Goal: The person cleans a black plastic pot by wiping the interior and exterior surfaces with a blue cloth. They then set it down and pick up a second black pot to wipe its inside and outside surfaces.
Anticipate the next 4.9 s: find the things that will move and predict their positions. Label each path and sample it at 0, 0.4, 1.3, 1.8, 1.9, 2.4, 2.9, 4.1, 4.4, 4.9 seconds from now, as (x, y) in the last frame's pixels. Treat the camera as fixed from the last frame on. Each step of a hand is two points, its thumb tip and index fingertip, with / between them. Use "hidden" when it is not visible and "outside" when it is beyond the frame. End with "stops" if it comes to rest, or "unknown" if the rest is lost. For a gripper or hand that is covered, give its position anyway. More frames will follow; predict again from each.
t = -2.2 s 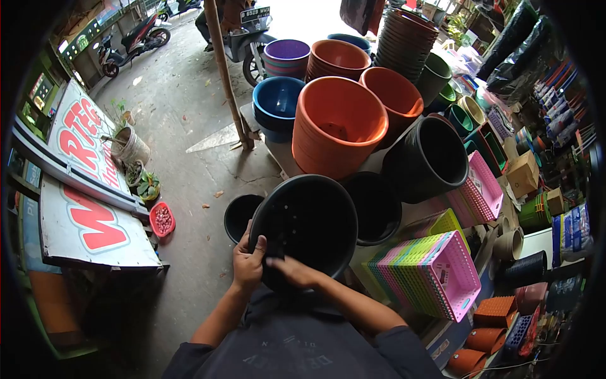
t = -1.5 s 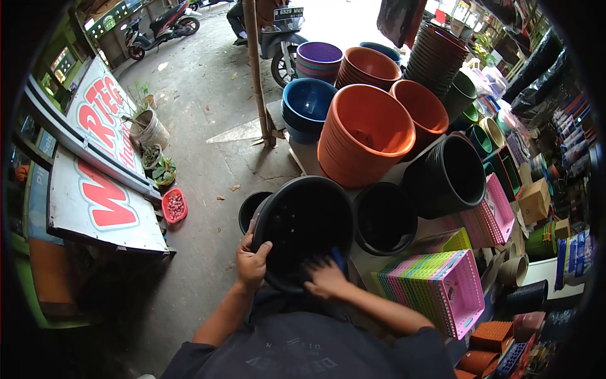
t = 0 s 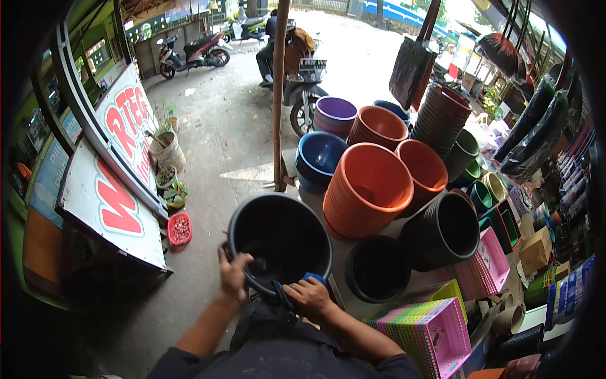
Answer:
black plastic pot: (280, 244) (268, 258) (271, 236) (276, 257) (275, 257) (305, 265) (289, 254) (288, 218) (287, 212) (295, 262)
blue cloth: (303, 287) (301, 292) (303, 274) (321, 269) (320, 273) (352, 252) (358, 247) (339, 245) (313, 258) (315, 216)
left hand: (249, 260)/(236, 241) (231, 266)/(231, 231) (239, 268)/(227, 239) (245, 253)/(244, 246) (275, 279)/(274, 270) (279, 279)/(280, 275) (261, 259)/(268, 260) (226, 206)/(262, 199) (233, 191)/(266, 195) (266, 257)/(272, 253)
right hand: (291, 298)/(284, 287) (295, 306)/(286, 297) (298, 291)/(288, 283) (319, 287)/(307, 281) (315, 288)/(303, 282) (347, 264)/(351, 248) (372, 271)/(354, 236) (334, 248)/(321, 236) (284, 274)/(304, 249) (313, 223)/(306, 220)

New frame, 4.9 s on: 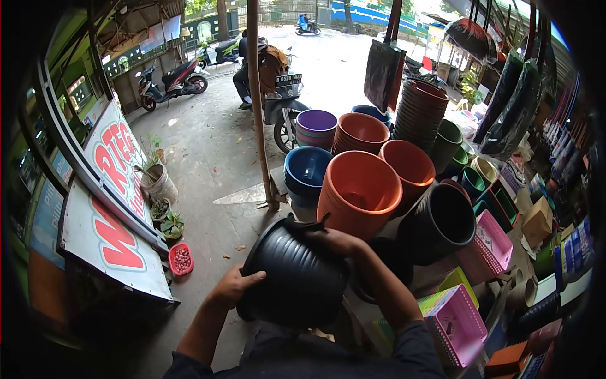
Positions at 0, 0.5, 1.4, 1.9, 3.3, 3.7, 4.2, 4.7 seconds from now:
black plastic pot: (294, 275) (279, 262) (282, 287) (281, 294) (364, 284) (382, 276) (377, 272) (372, 275)
blue cloth: (308, 229) (335, 265) (318, 264) (338, 271) (377, 326) (384, 317) (388, 303) (379, 309)
left hand: (265, 274)/(271, 270) (239, 266)/(255, 262) (248, 283)/(267, 284) (248, 289)/(269, 290) (323, 265)/(319, 260) (360, 254)/(360, 248) (361, 261)/(360, 252) (354, 262)/(355, 254)
right hand: (307, 236)/(300, 235) (310, 285)/(335, 260) (313, 284)/(312, 258) (324, 293)/(330, 264) (394, 312)/(397, 308) (405, 305)/(409, 309) (399, 298)/(407, 299) (392, 298)/(397, 303)

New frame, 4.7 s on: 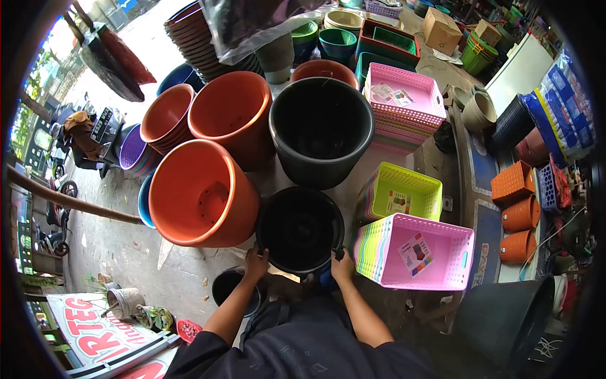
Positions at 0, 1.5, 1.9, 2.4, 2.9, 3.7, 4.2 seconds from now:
black plastic pot: (235, 290) (240, 292) (241, 292) (226, 298) (201, 334) (193, 349) (199, 346)
blue cloth: (329, 271) (245, 279) (248, 278) (240, 287) (208, 325) (200, 318) (196, 314)
left hand: (265, 251)/(259, 242) (242, 315)/(239, 319) (240, 316)/(238, 319) (219, 322)/(212, 316) (200, 361)/(186, 355) outside outside/(188, 376)
right hand: (332, 251)/(342, 248) (244, 277)/(239, 269) (244, 273)/(244, 268) (233, 276)/(236, 275) (210, 325)/(209, 319) (211, 334)/(208, 328) (212, 327)/(214, 322)

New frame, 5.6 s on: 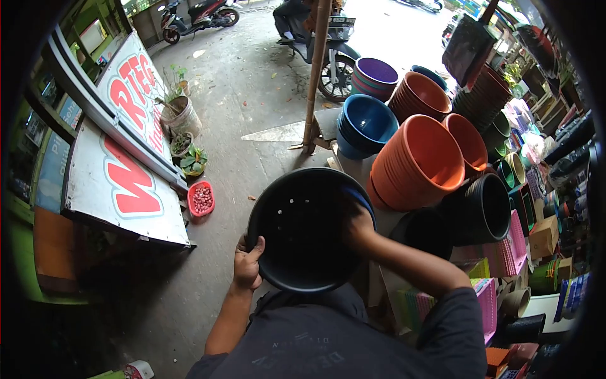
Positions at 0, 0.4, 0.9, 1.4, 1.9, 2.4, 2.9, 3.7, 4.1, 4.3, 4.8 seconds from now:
black plastic pot: (311, 230) (310, 224) (311, 223) (305, 210) (290, 211) (277, 200) (270, 193) (265, 220) (266, 215) (279, 218) (286, 240)
blue cloth: (355, 204) (307, 265) (339, 193) (293, 263) (320, 254) (308, 246) (308, 237) (327, 203) (323, 194) (329, 201) (291, 200)
left hand: (260, 237)/(261, 231) (263, 236)/(264, 231) (272, 247)/(268, 231) (264, 237)/(262, 224) (250, 238)/(246, 215) (252, 246)/(225, 208) (258, 249)/(240, 223) (240, 247)/(223, 213) (276, 259)/(277, 249) (264, 232)/(261, 228) (244, 243)/(256, 255)
right hand: (339, 227)/(332, 213) (299, 270)/(301, 258) (376, 175)/(346, 176) (288, 286)/(283, 250) (312, 267)/(302, 254) (302, 258)/(293, 248) (300, 255)/(290, 244) (323, 235)/(309, 231) (326, 214)/(317, 198) (318, 216)/(319, 193) (288, 222)/(274, 199)

